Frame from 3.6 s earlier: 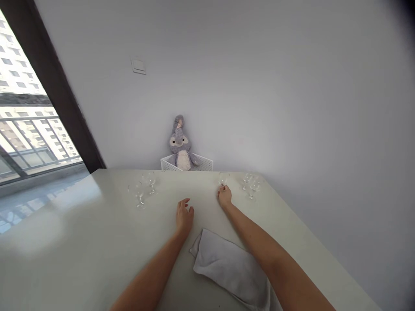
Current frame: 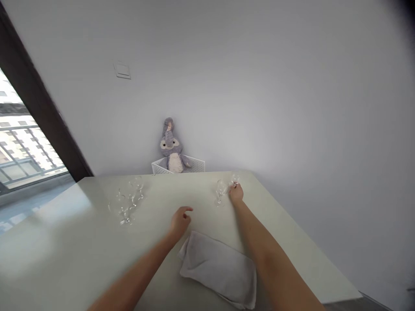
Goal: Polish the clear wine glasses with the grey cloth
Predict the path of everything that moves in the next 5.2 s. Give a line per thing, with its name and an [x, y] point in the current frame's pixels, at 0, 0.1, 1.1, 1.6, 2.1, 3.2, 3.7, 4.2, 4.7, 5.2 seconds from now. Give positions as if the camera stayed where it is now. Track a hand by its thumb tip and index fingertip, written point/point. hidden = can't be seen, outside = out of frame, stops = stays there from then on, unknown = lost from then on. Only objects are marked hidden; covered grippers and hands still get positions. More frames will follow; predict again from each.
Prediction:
clear wine glass: [220, 192] [220, 192] [154, 199] [144, 200] stops
clear wine glass: [235, 181] [234, 182] [232, 182] [205, 184] [177, 186] [151, 190] stops
grey cloth: [219, 269] [219, 269] [219, 269] [219, 269] [219, 269] [219, 269] [196, 246] [188, 191] [228, 180] [249, 190]
left hand: [187, 218]/[191, 210] [209, 207]/[207, 197] [161, 205]/[159, 204] [152, 209]/[148, 203] [152, 208]/[145, 203] [154, 209]/[140, 204] [163, 213]/[155, 201] [170, 215]/[168, 202] stops

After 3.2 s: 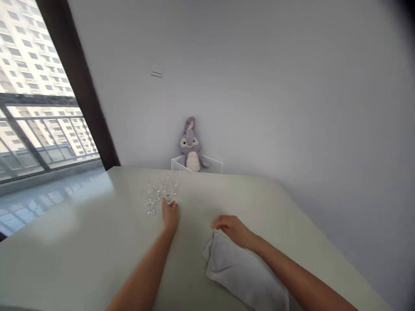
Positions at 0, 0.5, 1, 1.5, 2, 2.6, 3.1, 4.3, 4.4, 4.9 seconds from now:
grey cloth: [243, 273] [228, 245] [210, 188] [249, 182] [274, 196] [211, 220] [252, 229] [249, 292] [225, 293] [204, 218]
left hand: [176, 204]/[164, 197] [188, 210]/[181, 197] [192, 213]/[191, 199] [192, 213]/[190, 200] [192, 212]/[189, 201] [188, 206]/[185, 200] [187, 206]/[184, 200] [185, 207]/[186, 203] [182, 206]/[182, 201] [167, 205]/[165, 204]
right hand: [221, 225]/[211, 229] [219, 255]/[208, 238] [203, 191]/[202, 184] [245, 183]/[246, 179] [268, 195]/[270, 191] [200, 223]/[197, 211] [234, 228]/[231, 213] [236, 302]/[225, 266] [213, 304]/[202, 267] [195, 219]/[196, 206]

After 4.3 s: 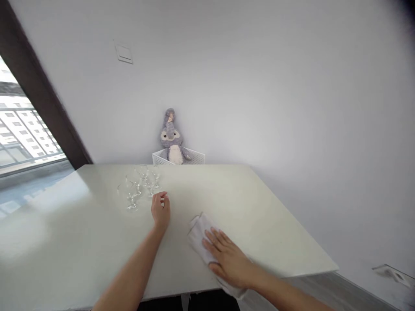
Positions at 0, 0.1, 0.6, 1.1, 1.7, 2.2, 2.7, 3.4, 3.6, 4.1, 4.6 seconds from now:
clear wine glass: [130, 196] [130, 196] [130, 196] [130, 196] [130, 196] [136, 196] [171, 201] [185, 198] [188, 199] [195, 201] [198, 201]
grey cloth: [214, 251] [196, 254] [186, 204] hidden hidden [212, 205] [211, 207] [198, 217] [199, 221] [203, 223] [212, 221]
left hand: [166, 197]/[167, 194] [163, 197]/[163, 193] [147, 198]/[146, 197] [132, 205]/[134, 206] [118, 201]/[122, 199] [122, 201]/[127, 199] [165, 197]/[166, 192] [190, 197]/[186, 191] [193, 200]/[188, 191] [202, 207]/[199, 195] [201, 208]/[198, 193]
right hand: [213, 268]/[204, 242] [194, 273]/[184, 247] [178, 208]/[178, 196] unknown

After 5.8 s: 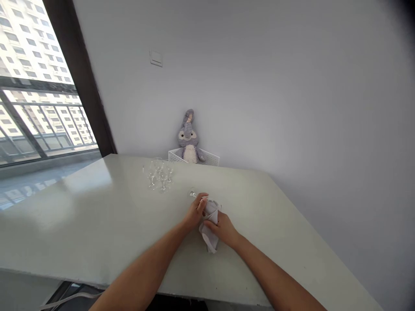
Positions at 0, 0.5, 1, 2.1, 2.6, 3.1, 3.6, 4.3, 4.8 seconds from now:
grey cloth: [210, 226] [214, 226] [219, 225] stops
left hand: [206, 199]/[209, 195] [212, 206]/[211, 193] [208, 202]/[211, 192] [210, 207]/[213, 196] [210, 203]/[213, 197] [209, 203]/[212, 197] [210, 204]/[213, 197] [210, 204]/[213, 198] [211, 208]/[212, 195]

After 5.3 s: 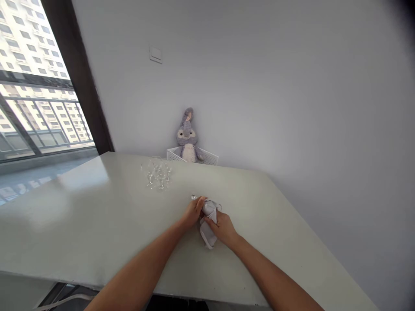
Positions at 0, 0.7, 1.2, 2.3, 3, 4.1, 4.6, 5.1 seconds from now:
clear wine glass: [207, 206] [210, 205] [216, 199] [213, 203] [211, 204] [218, 203] [217, 202] [213, 212]
grey cloth: [209, 225] [210, 223] [216, 216] [216, 218] [213, 217] [225, 218] [225, 220] [222, 218]
left hand: [204, 198]/[210, 200] [207, 200]/[211, 197] [203, 199]/[203, 191] [203, 203]/[208, 198] [202, 204]/[206, 199] [210, 208]/[212, 200] [212, 207]/[210, 202] [206, 211]/[199, 221]
right hand: [207, 218]/[206, 216] [208, 216]/[206, 211] [215, 206]/[214, 209] [215, 204]/[214, 205] [213, 202]/[211, 203] [222, 207]/[219, 208] [223, 207]/[220, 210] [221, 222]/[222, 224]

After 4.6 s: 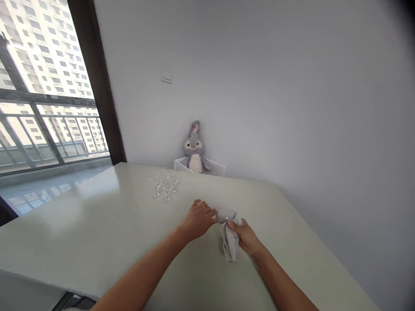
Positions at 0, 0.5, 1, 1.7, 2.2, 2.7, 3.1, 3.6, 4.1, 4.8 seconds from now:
clear wine glass: [222, 216] [218, 226] [215, 210] [226, 225] [225, 214] [225, 208] [214, 210] [209, 212] [205, 211] [204, 210]
grey cloth: [230, 236] [227, 233] [222, 215] [236, 227] [236, 220] [216, 232] [217, 234] [214, 244] [215, 233] [218, 230]
left hand: [217, 221]/[215, 215] [211, 224]/[203, 234] [207, 216]/[206, 224] [216, 229]/[218, 222] [214, 222]/[214, 217] unknown
right hand: [228, 221]/[225, 224] [226, 237]/[227, 239] [221, 226]/[222, 208] [240, 208]/[233, 214] [243, 210]/[227, 207] [221, 219]/[215, 216] [218, 221]/[215, 222] [217, 234]/[213, 232] [220, 226]/[215, 226] [219, 220]/[217, 222]

